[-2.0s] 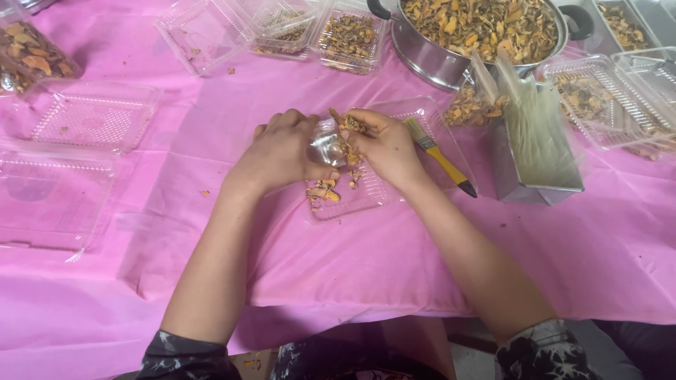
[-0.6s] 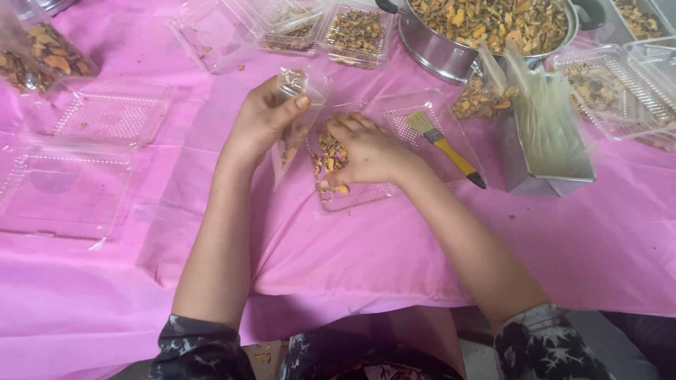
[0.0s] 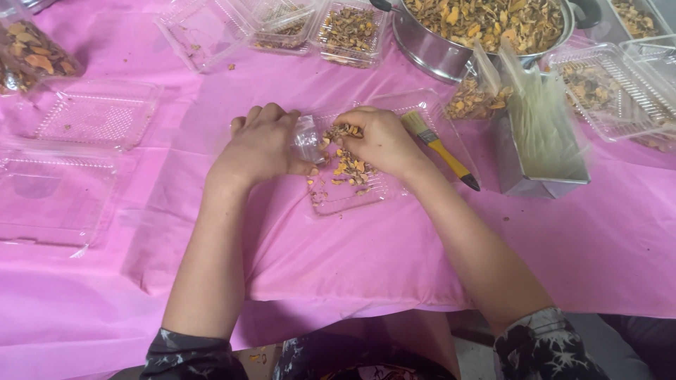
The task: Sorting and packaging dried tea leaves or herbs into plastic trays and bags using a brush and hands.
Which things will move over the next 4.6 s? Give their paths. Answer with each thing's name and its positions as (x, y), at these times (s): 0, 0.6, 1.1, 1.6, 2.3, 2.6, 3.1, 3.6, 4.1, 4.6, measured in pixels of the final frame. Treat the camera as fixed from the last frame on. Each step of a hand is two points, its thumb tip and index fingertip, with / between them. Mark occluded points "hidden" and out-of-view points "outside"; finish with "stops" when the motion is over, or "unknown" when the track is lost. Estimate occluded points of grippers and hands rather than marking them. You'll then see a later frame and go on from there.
small clear zip bag: (304, 142) (313, 144) (271, 117) (316, 150) (314, 137) (289, 130) (311, 149) (330, 147) (297, 133) (291, 142)
dried herb pieces: (344, 148) (353, 165) (333, 162) (346, 159) (344, 167) (331, 165) (333, 174) (342, 153) (350, 177) (332, 170)
left hand: (318, 176)/(299, 117) (348, 154)/(327, 111) (279, 102)/(287, 85) (330, 185)/(311, 129) (338, 137)/(329, 83) (283, 103)/(309, 78) (326, 183)/(313, 121) (352, 179)/(332, 112) (291, 95)/(308, 88) (288, 97)/(311, 108)
right hand: (343, 143)/(331, 126) (362, 121)/(339, 86) (363, 195)/(325, 152) (349, 151)/(339, 148) (374, 101)/(359, 81) (335, 190)/(316, 140) (340, 172)/(337, 171) (348, 141)/(330, 126) (369, 157)/(355, 135) (339, 163)/(330, 152)

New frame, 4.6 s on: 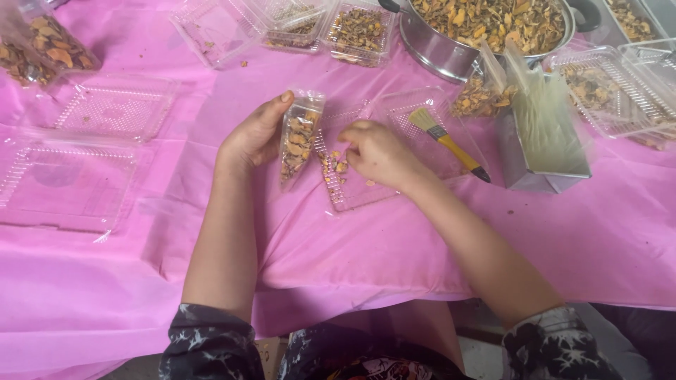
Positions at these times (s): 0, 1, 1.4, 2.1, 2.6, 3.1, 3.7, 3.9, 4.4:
dried herb pieces: (338, 164) (344, 163) (343, 162) (342, 158) (338, 170) (333, 171) (346, 174) stops
left hand: (298, 90)/(318, 102) (288, 83)/(298, 95) (286, 80)/(295, 94) (288, 79)/(299, 92) (295, 79)/(307, 92) (291, 81)/(301, 96) (293, 77)/(303, 94) (280, 84)/(287, 97) (284, 81)/(290, 95)
right hand: (345, 157)/(336, 145) (347, 169)/(341, 162) (325, 207)/(325, 194) (346, 173)/(347, 158) (343, 165)/(340, 171) (348, 168)/(324, 159) (359, 170)/(346, 166) (372, 163)/(368, 168) (374, 170)/(370, 178)

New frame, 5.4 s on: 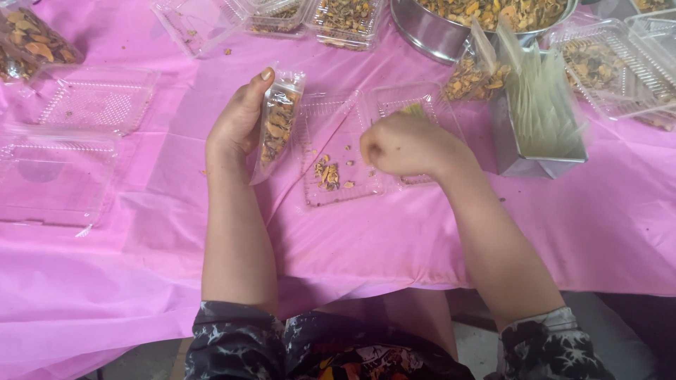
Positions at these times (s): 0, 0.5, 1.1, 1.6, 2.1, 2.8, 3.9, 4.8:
small clear zip bag: (278, 123) (276, 123) (275, 129) (277, 126) (278, 124) (279, 124) (259, 112) (287, 151)
dried herb pieces: (328, 173) (328, 173) (323, 177) (326, 176) (322, 177) (325, 176) hidden (274, 166)
left hand: (273, 72)/(278, 77) (267, 73)/(278, 87) (266, 76)/(277, 90) (269, 75)/(279, 89) (273, 76)/(283, 90) (280, 75)/(282, 80) (277, 78)/(254, 54) (331, 139)/(323, 119)
right hand: (383, 153)/(376, 170) (372, 151)/(368, 161) (343, 167)/(329, 163) (336, 157)/(323, 152) (332, 174)/(329, 167) (324, 182)/(324, 179) (347, 178)/(347, 178) (363, 144)/(347, 132)

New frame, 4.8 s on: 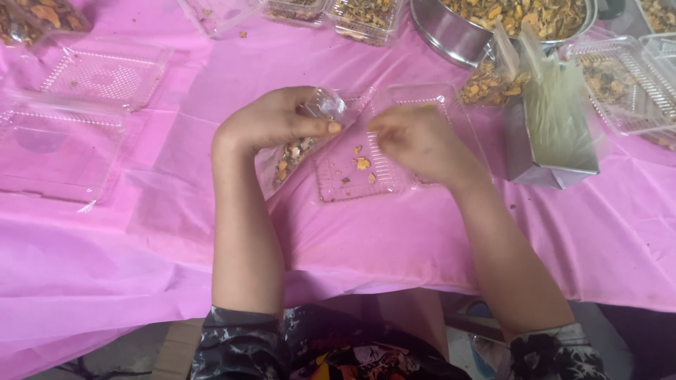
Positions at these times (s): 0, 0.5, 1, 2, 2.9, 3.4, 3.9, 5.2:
small clear zip bag: (302, 142) (303, 146) (320, 157) (309, 150) (298, 147) (315, 153) (313, 153) (370, 187)
dried herb pieces: (294, 156) (291, 160) (301, 170) (292, 166) (283, 166) (300, 170) (292, 174) (370, 198)
left hand: (350, 134)/(340, 113) (345, 143)/(332, 122) (363, 173)/(354, 141) (346, 148)/(328, 122) (347, 147)/(326, 120) (369, 159)/(355, 129) (357, 156)/(336, 125) (371, 92)/(427, 84)
right hand: (379, 141)/(364, 128) (369, 183)/(361, 178) (370, 137)/(360, 129) (366, 163)/(374, 164) (351, 189)/(352, 189) (378, 133)/(370, 122) (367, 159)/(376, 156) (344, 163)/(356, 157)

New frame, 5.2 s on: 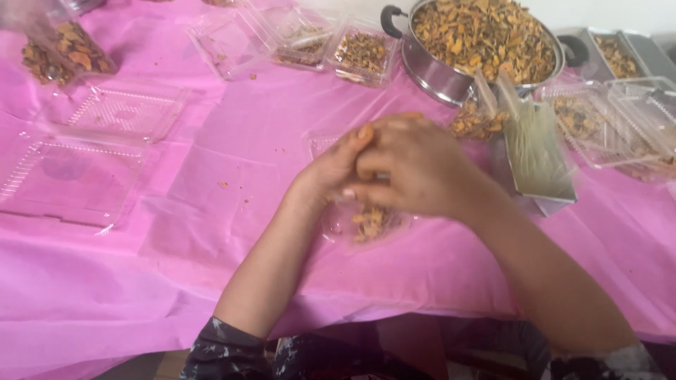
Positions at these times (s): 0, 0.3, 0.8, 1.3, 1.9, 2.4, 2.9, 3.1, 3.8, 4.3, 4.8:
small clear zip bag: (370, 211) (400, 156) hidden hidden (471, 186) (512, 143) (526, 145) (519, 154) (463, 57) (452, 81) (452, 85)
clear plastic clamshell tray: (386, 185) (386, 185) (386, 185) (386, 185) (386, 185) (386, 185) (386, 185) (386, 185) (386, 185) (386, 185) (391, 171)
dried herb pieces: (370, 222) (395, 169) hidden hidden (458, 209) (497, 172) (518, 171) (507, 181) (453, 74) (447, 95) (451, 99)
left hand: (372, 128)/(420, 122) (380, 143)/(403, 133) (381, 126)/(396, 113) (371, 125)/(381, 114) (514, 124)/(498, 115) (520, 102)/(504, 91) (556, 104)/(552, 89) (554, 114)/(558, 87) (464, 78)/outside (459, 131)/(461, 14) (422, 216)/(419, 191)
right hand: (346, 189)/(357, 184) (424, 104)/(441, 132) (620, 152)/(659, 151) unknown

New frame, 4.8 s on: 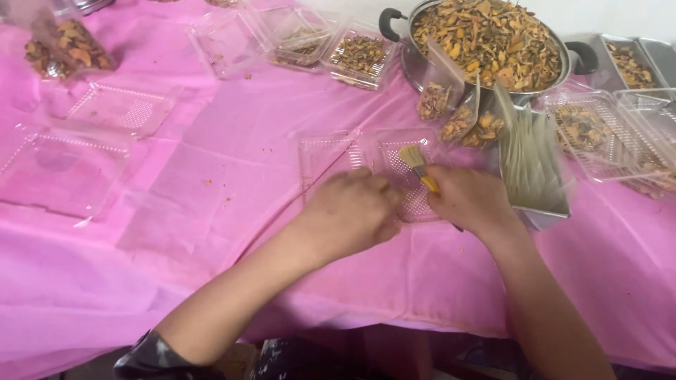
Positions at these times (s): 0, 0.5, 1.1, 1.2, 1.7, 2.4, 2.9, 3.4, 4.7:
clear plastic clamshell tray: (368, 174) (336, 175) (265, 171) (251, 163) (84, 139) (92, 151) (80, 139) (96, 158) (96, 158)
yellow-handled brush: (429, 183) (459, 143) (447, 154) (447, 155) (436, 161) (430, 163) (429, 162) (426, 166) (411, 177)
empty clear plastic container: (235, 42) (235, 42) (235, 42) (235, 42) (235, 42) (235, 42) (235, 42) (235, 42) (193, 48)
left hand: (398, 222)/(397, 196) (358, 209)/(358, 212) (307, 204)/(310, 207) (290, 194)/(293, 199) (141, 143)/(130, 143) (141, 161)/(140, 136) (126, 168)/(117, 136) (206, 163)/(185, 124) (181, 68)/(188, 68)
right hand: (428, 196)/(427, 175) (460, 168)/(461, 146) (450, 170)/(451, 152) (449, 171)/(450, 153) (439, 175)/(441, 158) (436, 181)/(435, 162) (436, 181)/(433, 159) (432, 183)/(429, 164) (428, 193)/(417, 178)

